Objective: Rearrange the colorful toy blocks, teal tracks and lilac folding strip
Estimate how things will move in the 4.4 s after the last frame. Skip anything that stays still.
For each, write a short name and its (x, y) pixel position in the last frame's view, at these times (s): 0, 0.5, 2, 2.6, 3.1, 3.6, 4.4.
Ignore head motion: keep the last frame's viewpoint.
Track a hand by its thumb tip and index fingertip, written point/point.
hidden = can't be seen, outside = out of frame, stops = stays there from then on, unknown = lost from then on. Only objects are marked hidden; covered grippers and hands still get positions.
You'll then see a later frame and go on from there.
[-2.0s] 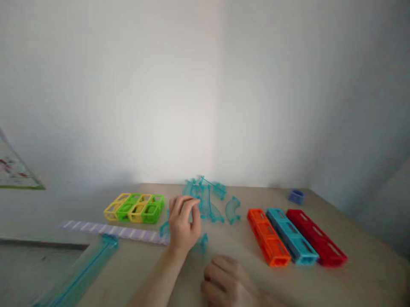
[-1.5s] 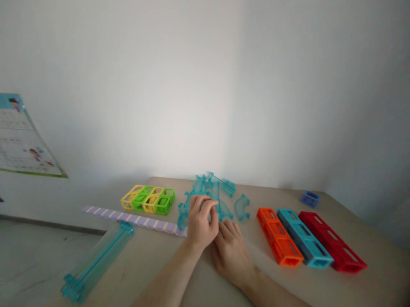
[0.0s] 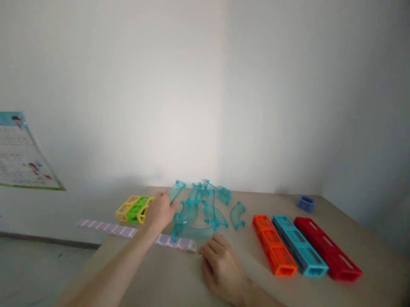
straight teal track: (170, 196) (183, 194) (179, 195) stops
yellow cube block: (124, 212) (124, 212) (126, 210) (130, 198) (134, 184) (195, 190) (181, 194)
yellow cube block: (133, 202) (133, 202) (137, 200) (141, 187) (145, 174) (212, 190) (198, 191)
yellow cube block: (143, 214) (143, 214) (146, 213) (149, 209) (154, 205) (198, 228) (188, 229)
yellow cube block: (152, 202) (152, 202) (154, 204) (159, 199) (164, 193) (216, 228) (206, 227)
green cube block: (135, 214) (135, 214) hidden hidden (143, 195) (197, 208) (185, 211)
green cube block: (143, 202) (143, 202) (145, 202) (150, 193) (154, 183) (215, 207) (202, 208)
green cube block: hidden hidden (155, 220) (160, 219) (165, 217) (199, 250) (192, 251)
green cube block: (163, 205) (163, 205) (165, 209) (169, 206) (175, 202) (217, 249) (209, 248)
left hand: (172, 200)/(168, 197) (187, 192)/(183, 190) (151, 212)/(152, 204) unknown
right hand: (207, 259)/(198, 258) (203, 234)/(201, 230) (184, 259)/(183, 250) (185, 257)/(181, 250) (185, 254)/(192, 221) (212, 242)/(215, 226) (204, 244)/(205, 226)

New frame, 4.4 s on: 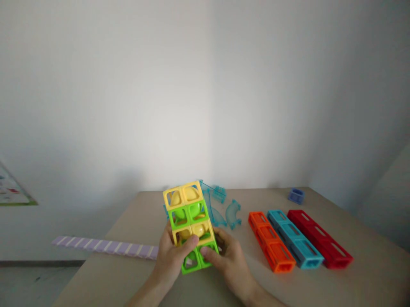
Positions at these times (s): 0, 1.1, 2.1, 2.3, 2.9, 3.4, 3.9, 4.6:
yellow cube block: (174, 198) (162, 195) (202, 223) (201, 224) (197, 228) (195, 231) (175, 212) (179, 215)
yellow cube block: (192, 193) (179, 188) (220, 227) (219, 228) (214, 231) (220, 232) (217, 240) (216, 257)
yellow cube block: (183, 236) (175, 231) (194, 279) (193, 280) (188, 288) (183, 295) (175, 262) (172, 268)
yellow cube block: (202, 231) (194, 223) (217, 285) (216, 286) (212, 294) (207, 305) (197, 259) (195, 270)
green cube block: (179, 217) (168, 213) (199, 247) (198, 248) (193, 255) (189, 261) (175, 234) (175, 239)
green cube block: (197, 211) (187, 205) (220, 253) (218, 254) (215, 260) (213, 266) (195, 230) (196, 237)
green cube block: (189, 260) (185, 252) outside outside outside outside (177, 296) (170, 305)
green cube block: (208, 254) (212, 243) outside outside outside (206, 305) (202, 293) outside
left hand: (198, 236)/(191, 221) (190, 229)/(180, 213) (207, 248)/(211, 232) (206, 249)/(210, 233) (198, 234)/(208, 235) (194, 236)/(205, 242) (176, 219)/(187, 217) (178, 220)/(190, 224)
right hand: (202, 250)/(201, 230) (206, 242)/(206, 229) (218, 229)/(211, 229) (219, 228)/(209, 227) (213, 234)/(204, 232) (225, 227)/(210, 236) (218, 239)/(215, 241) (214, 267)/(206, 244)

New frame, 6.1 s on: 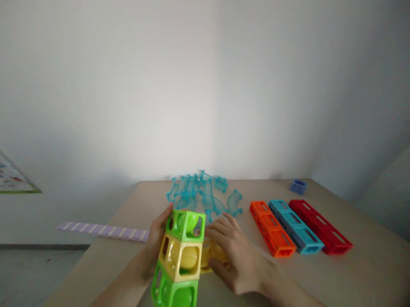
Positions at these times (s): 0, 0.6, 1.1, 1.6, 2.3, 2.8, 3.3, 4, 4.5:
yellow cube block: (206, 257) hidden hidden (211, 229) stops
yellow cube block: (168, 253) (183, 261) (188, 253) (173, 264) (179, 272) (183, 253) (183, 245) (188, 272) (194, 245)
yellow cube block: (187, 259) (208, 271) (211, 259) (199, 279) (203, 294) (207, 255) (224, 223) (232, 222) (222, 222)
green cube block: (176, 223) (191, 233) (194, 224) (192, 233) (202, 250) (193, 232) (186, 219) (198, 241) (190, 219)
green cube block: (192, 226) (212, 238) (215, 229) (219, 219) (211, 224) (198, 209) (188, 198) (204, 217) (185, 199)
green cube block: (161, 288) (175, 294) (181, 287) (163, 295) (163, 296) (180, 287) (203, 280) (223, 282) (223, 282)
green cube block: (181, 295) (202, 300) (207, 293) hidden hidden (206, 291) (223, 262) (212, 256) (212, 256)
left hand: (178, 204)/(187, 218) (194, 214)/(201, 223) (203, 228)/(207, 221) (186, 234)/(201, 227) (202, 231)/(212, 237) unknown
right hand: (214, 269)/(200, 240) (217, 238)/(212, 217) (221, 224)/(216, 218) (222, 221)/(221, 209) (222, 227)/(220, 226) (206, 256)/(202, 231) (227, 226)/(225, 208) (235, 223)/(234, 208) (218, 231)/(219, 212)

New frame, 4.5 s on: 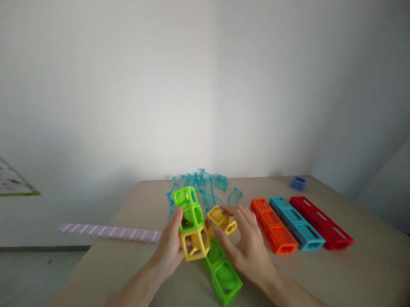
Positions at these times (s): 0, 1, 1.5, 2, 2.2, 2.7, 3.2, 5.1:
yellow cube block: (227, 256) (227, 256) (227, 256) (227, 256) (228, 243) (231, 221) (228, 221) (232, 242)
yellow cube block: (195, 244) (209, 238) (222, 214) (223, 213) (223, 213) (220, 206) (217, 202) (223, 203)
yellow cube block: (222, 221) (220, 229) (220, 229) (220, 229) (220, 226) (221, 221) (217, 216) (224, 219)
green cube block: (191, 218) (188, 214) (186, 217) (186, 230) (192, 243) (195, 252) (193, 256) (89, 289)
green cube block: (185, 198) (180, 196) (180, 197) (189, 208) (198, 219) (203, 228) (202, 232) (104, 267)
left hand: (184, 207)/(199, 212) (176, 204)/(194, 209) (177, 205)/(189, 208) (182, 212)/(191, 215) (191, 219)/(199, 227) (198, 230)/(209, 241) (196, 232)/(208, 242) (189, 236)/(175, 212)
right hand: (219, 229)/(220, 211) (221, 239)/(217, 240) (227, 220)/(222, 210) (231, 253)/(219, 254) (226, 245)/(213, 245) (223, 235)/(217, 241) (220, 235)/(216, 243) (237, 223)/(237, 209)

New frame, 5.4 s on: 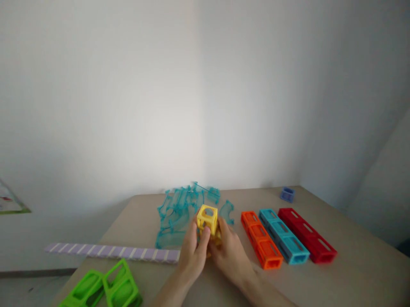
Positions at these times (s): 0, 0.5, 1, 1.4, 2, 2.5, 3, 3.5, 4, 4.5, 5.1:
yellow cube block: (207, 218) (191, 222) (196, 225) (199, 228) (188, 225) (191, 227) (196, 234) (193, 233) (191, 232) (176, 228) (179, 230)
yellow cube block: (214, 234) (210, 232) (218, 230) (216, 234) (213, 224) (221, 225) (216, 233) (212, 229) (211, 230) (196, 227) (198, 237)
left hand: (208, 225)/(205, 213) (194, 226)/(193, 218) (195, 227)/(196, 217) (196, 225)/(196, 217) (188, 223)/(190, 220) (188, 221)/(193, 224) (209, 242)/(203, 229) (205, 239)/(198, 228) (202, 236)/(196, 228) (184, 225)/(182, 217) (183, 224)/(185, 218)
right hand: (214, 237)/(212, 219) (207, 238)/(209, 233) (214, 231)/(216, 213) (214, 232)/(218, 213) (211, 238)/(215, 220) (228, 219)/(214, 220) (223, 221)/(214, 227) (218, 231)/(212, 216) (217, 233)/(212, 216) (202, 252)/(204, 243) (201, 264)/(196, 249)

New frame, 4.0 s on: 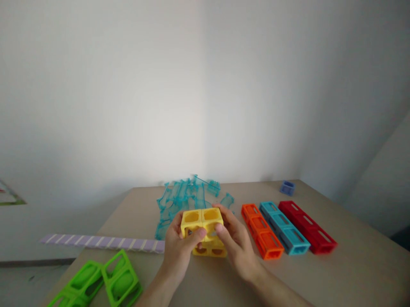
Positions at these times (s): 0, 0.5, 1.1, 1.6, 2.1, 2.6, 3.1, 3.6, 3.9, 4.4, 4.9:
yellow cube block: (218, 248) (215, 241) (212, 246) (219, 251) (226, 214) (219, 218) (219, 219) (217, 223) (217, 223) (195, 211) (180, 205)
yellow cube block: (192, 223) (177, 219) (179, 221) (188, 222) (196, 228) (199, 231) (198, 233) (200, 236) (199, 236) (187, 235) (175, 226)
yellow cube block: (213, 222) (197, 219) (198, 229) (206, 234) (211, 248) (213, 252) (212, 261) (217, 262) (215, 261) (202, 248) (189, 232)
left hand: (204, 228)/(197, 220) (185, 216)/(182, 209) (184, 216)/(185, 209) (198, 219)/(194, 212) (204, 228)/(201, 215) (207, 231)/(205, 215) (207, 232)/(208, 226) (211, 235)/(209, 225) (207, 230)/(208, 223) (187, 215)/(192, 214) (172, 211)/(181, 209)
right hand: (219, 225)/(213, 208) (202, 244)/(204, 235) (202, 256)/(196, 240) (207, 254)/(203, 218) (230, 199)/(225, 202) (218, 215)/(214, 205) (221, 223)/(214, 208) (222, 224)/(215, 203) (221, 224)/(214, 201) (224, 221)/(215, 206) (209, 252)/(196, 225)

